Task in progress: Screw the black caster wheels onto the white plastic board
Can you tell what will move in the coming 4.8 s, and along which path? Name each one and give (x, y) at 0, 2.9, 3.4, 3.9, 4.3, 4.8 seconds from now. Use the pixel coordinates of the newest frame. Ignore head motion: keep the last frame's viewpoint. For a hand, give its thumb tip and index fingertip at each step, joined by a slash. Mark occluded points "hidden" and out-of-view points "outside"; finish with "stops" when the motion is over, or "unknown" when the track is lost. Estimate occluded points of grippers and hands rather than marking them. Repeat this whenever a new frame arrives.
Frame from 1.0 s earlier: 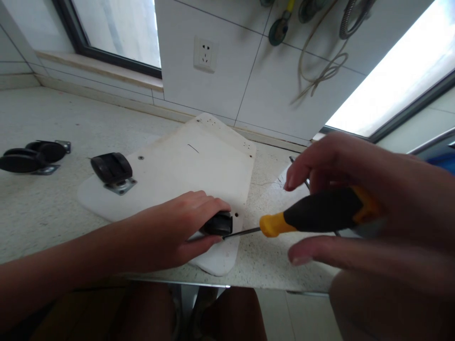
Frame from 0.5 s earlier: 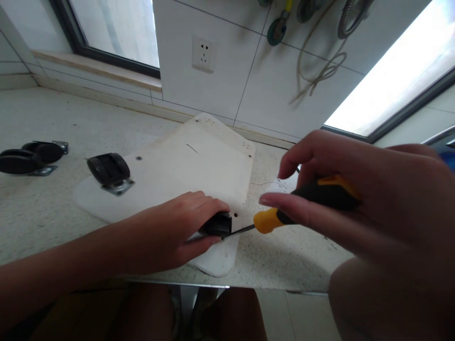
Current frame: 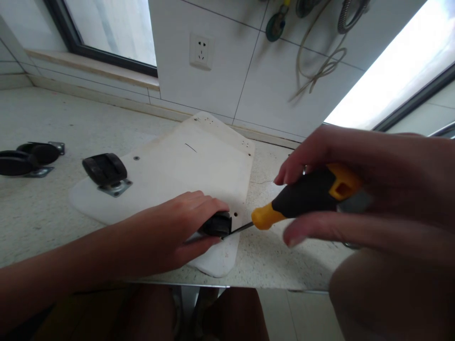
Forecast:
yellow and black screwdriver: (281, 208) hidden (324, 224) (264, 169) (270, 169) (269, 169)
left hand: (219, 239)/(226, 226) (210, 223)/(235, 210) (215, 229)/(233, 203) (99, 129)/(102, 133) (110, 164)/(107, 161) (107, 149)/(107, 149)

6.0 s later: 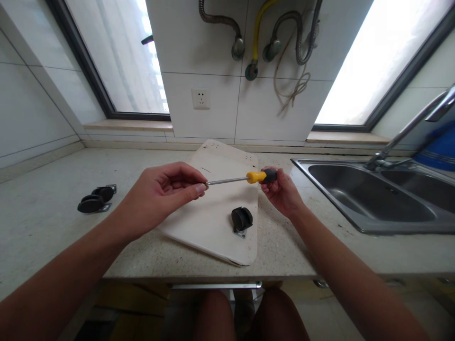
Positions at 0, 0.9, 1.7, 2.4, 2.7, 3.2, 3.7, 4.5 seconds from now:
yellow and black screwdriver: (250, 177) (272, 163) (270, 176) (267, 179) (265, 181) (267, 183) (273, 185) (281, 193)
small dark screw: (207, 184) (233, 159) (262, 209) (262, 209) hidden hidden hidden hidden
left hand: (211, 189)/(206, 184) (234, 225)/(245, 200) (236, 234)/(242, 222) stops
right hand: (280, 170)/(264, 170) (296, 158)/(285, 159) (263, 147)/(267, 155) (267, 152)/(264, 158) (260, 151)/(266, 158) (258, 168)/(261, 160) (258, 178)/(270, 171) (273, 186)/(279, 181)

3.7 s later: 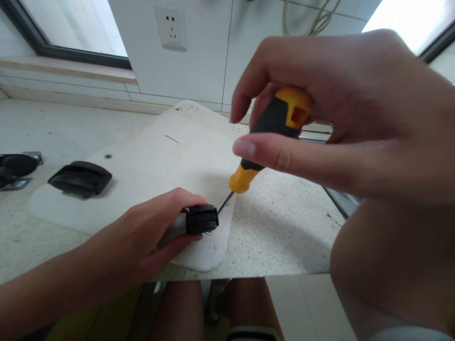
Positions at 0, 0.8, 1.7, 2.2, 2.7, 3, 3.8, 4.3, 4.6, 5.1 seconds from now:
yellow and black screwdriver: (250, 168) (266, 184) (251, 168) (264, 174) (265, 186) (266, 181) (266, 180) (268, 185) (263, 173) (265, 173)
right hand: (207, 144)/(251, 136) (250, 168)/(266, 158) (243, 141)/(273, 149) (254, 173)/(263, 165) (243, 168)/(309, 169) (256, 187)/(284, 172) (268, 180)/(268, 159) (280, 200)/(279, 173) (257, 186)/(297, 174) (252, 188)/(269, 170)

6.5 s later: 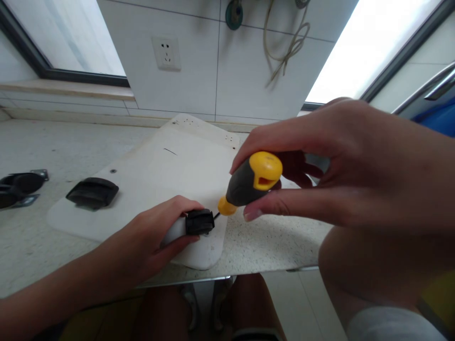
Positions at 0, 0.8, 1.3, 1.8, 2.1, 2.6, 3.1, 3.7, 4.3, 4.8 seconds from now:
yellow and black screwdriver: (237, 192) (258, 148) (250, 155) (251, 155) (250, 154) (240, 157) (237, 154) (231, 154) (240, 152) (249, 147)
small dark screw: hidden hidden hidden hidden hidden hidden (189, 143) (176, 142) (198, 138) (218, 121)
left hand: (193, 234)/(204, 215) (199, 239)/(205, 205) (75, 165)/(79, 166) (100, 183)/(98, 175) (82, 162)/(92, 161) (159, 126)/(163, 128) (191, 144)/(182, 136) (177, 145)/(176, 141) (188, 145)/(168, 115) (229, 218)/(225, 202)
right hand: (238, 211)/(256, 189) (278, 137)/(265, 159) (269, 150)/(258, 158) (270, 150)/(259, 160) (269, 150)/(257, 160) (259, 150)/(248, 162) (260, 149)/(249, 161) (256, 152)/(247, 161) (262, 152)/(251, 160) (267, 152)/(254, 158)

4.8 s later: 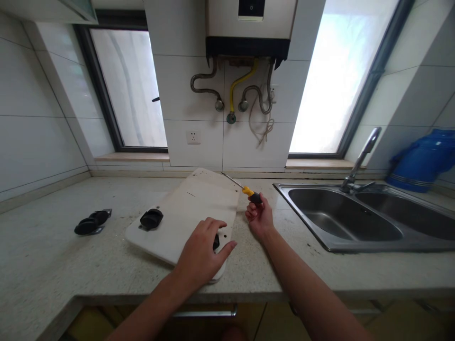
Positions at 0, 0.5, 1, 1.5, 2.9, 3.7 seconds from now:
yellow and black screwdriver: (246, 189) (246, 195) (245, 196) (245, 196) (218, 187) (212, 196)
small dark screw: (223, 173) (222, 182) (222, 186) (222, 189) (197, 218) (197, 229)
left hand: (230, 239)/(227, 228) (215, 241)/(219, 224) (211, 245)/(222, 229) (214, 255)/(225, 238) (220, 286)/(227, 260) (213, 280)/(223, 263)
right hand: (259, 192)/(251, 198) (258, 194)/(250, 200) (257, 194)/(251, 201) (258, 193)/(250, 202) (225, 166)/(219, 173) (207, 175)/(215, 187)

